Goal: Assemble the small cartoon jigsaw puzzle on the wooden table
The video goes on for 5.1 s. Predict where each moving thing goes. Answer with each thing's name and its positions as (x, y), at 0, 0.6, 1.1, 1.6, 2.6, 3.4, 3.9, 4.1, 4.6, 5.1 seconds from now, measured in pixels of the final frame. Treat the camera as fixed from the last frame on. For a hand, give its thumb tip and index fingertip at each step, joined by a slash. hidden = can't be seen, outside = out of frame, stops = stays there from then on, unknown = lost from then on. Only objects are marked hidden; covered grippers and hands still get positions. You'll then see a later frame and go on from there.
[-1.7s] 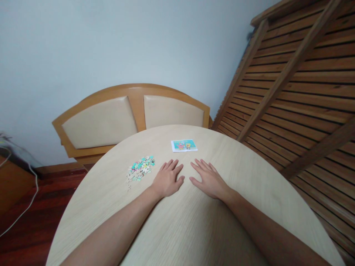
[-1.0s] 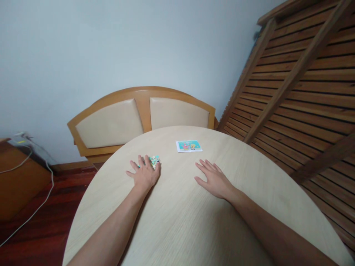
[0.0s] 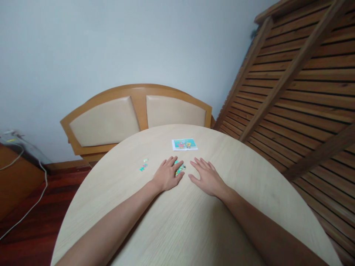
pile of small colorful jigsaw pieces: (179, 168) (182, 173) (182, 173) (183, 174) stops
left hand: (183, 173)/(183, 162) (174, 160)/(177, 154) (175, 167)/(170, 159) (179, 173)/(179, 160) (181, 177)/(184, 177) (178, 173)/(180, 173) (167, 164)/(169, 164) (168, 167)/(170, 168) (176, 171)/(176, 172) (175, 172)/(175, 175)
right hand: (190, 175)/(191, 162) (196, 171)/(191, 163) (188, 177)/(186, 164) (190, 173)/(188, 163) (201, 165)/(198, 164) (198, 167)/(196, 166) (199, 165)/(196, 165) (201, 165)/(197, 164) (194, 170)/(192, 170) (198, 166)/(194, 165)

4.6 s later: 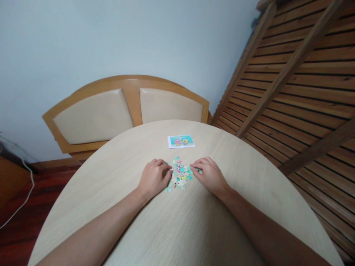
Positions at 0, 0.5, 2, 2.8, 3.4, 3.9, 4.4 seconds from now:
left hand: (172, 170)/(172, 170) (171, 171)/(171, 174) (176, 177)/(178, 176) (168, 166)/(169, 168) (169, 169)/(169, 171) (179, 187)/(179, 183) (174, 171)/(176, 172)
right hand: (192, 168)/(189, 168) (195, 164)/(191, 163) (206, 167)/(202, 168) (202, 169)/(201, 172) (185, 188)/(184, 183) (195, 180)/(195, 184) (189, 184)/(188, 183)

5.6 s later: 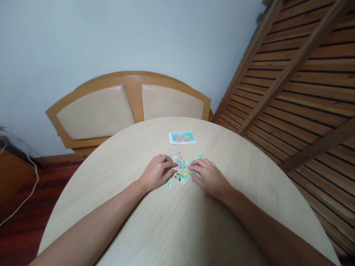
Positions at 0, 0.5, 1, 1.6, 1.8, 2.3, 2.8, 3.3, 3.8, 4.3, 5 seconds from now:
left hand: (176, 170)/(179, 166) (178, 171)/(178, 172) (174, 166)/(175, 168) (174, 170)/(174, 168) (174, 170)/(174, 170) (177, 172)/(174, 173) (176, 170)/(176, 170) (175, 168)/(176, 168) (171, 172)/(168, 171) (168, 176)/(167, 174) (168, 172)/(169, 175)
right hand: (191, 173)/(187, 170) (191, 168)/(188, 167) (183, 181)/(176, 175) (185, 179)/(182, 180) (185, 176)/(183, 177) (187, 175)/(186, 176) (187, 184)/(187, 184) (186, 181)/(186, 183) (187, 181)/(184, 179) (186, 182)/(180, 179) (188, 175)/(184, 165)

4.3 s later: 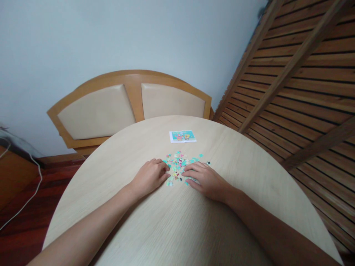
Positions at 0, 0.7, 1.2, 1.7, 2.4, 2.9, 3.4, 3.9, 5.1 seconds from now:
left hand: (169, 175)/(168, 173) (168, 171)/(170, 174) (163, 174)/(162, 172) (160, 171)/(160, 172) (171, 166)/(173, 162) (176, 167)/(181, 166) (175, 166)/(181, 165) (176, 170)/(179, 164) (173, 167)/(176, 163)
right hand: (187, 180)/(181, 177) (189, 174)/(185, 163) (188, 173)/(185, 165) (190, 171)/(187, 165) (185, 170)/(182, 158) (185, 172)/(182, 161) (186, 172)/(182, 160) (186, 173)/(185, 161) (187, 176)/(180, 165)

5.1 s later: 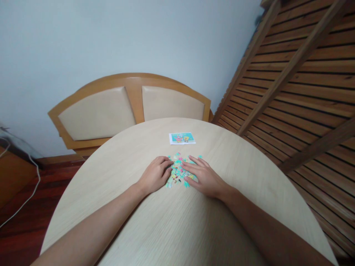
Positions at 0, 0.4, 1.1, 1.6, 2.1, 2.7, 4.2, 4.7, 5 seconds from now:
left hand: (172, 168)/(176, 164) (173, 170)/(176, 162) (176, 178)/(172, 158) (176, 179)/(173, 159) (169, 176)/(167, 157) (176, 191)/(184, 178) (176, 188)/(183, 181) stops
right hand: (186, 178)/(180, 167) (185, 184)/(176, 174) (186, 186)/(181, 169) (182, 203)/(176, 172) (183, 189)/(185, 164) (184, 191)/(181, 167) (186, 188)/(182, 169) (186, 174)/(183, 173) (186, 172)/(186, 171)

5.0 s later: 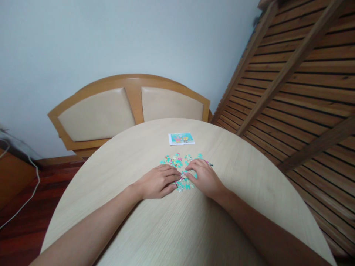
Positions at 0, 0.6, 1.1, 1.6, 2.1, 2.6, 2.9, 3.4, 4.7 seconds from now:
left hand: (177, 186)/(184, 181) (181, 188)/(186, 178) (181, 189)/(185, 178) (178, 181)/(180, 165) (171, 171)/(173, 162) (175, 175)/(180, 168) (177, 181)/(183, 169) (180, 195)/(190, 180) (177, 182)/(182, 179)
right hand: (185, 173)/(186, 171) (187, 175)/(188, 172) (186, 175)/(189, 173) (183, 180)/(184, 168) (187, 176)/(186, 165) (187, 174)/(185, 174) (188, 172)/(186, 172) (191, 171)/(188, 171) (187, 175)/(182, 170)

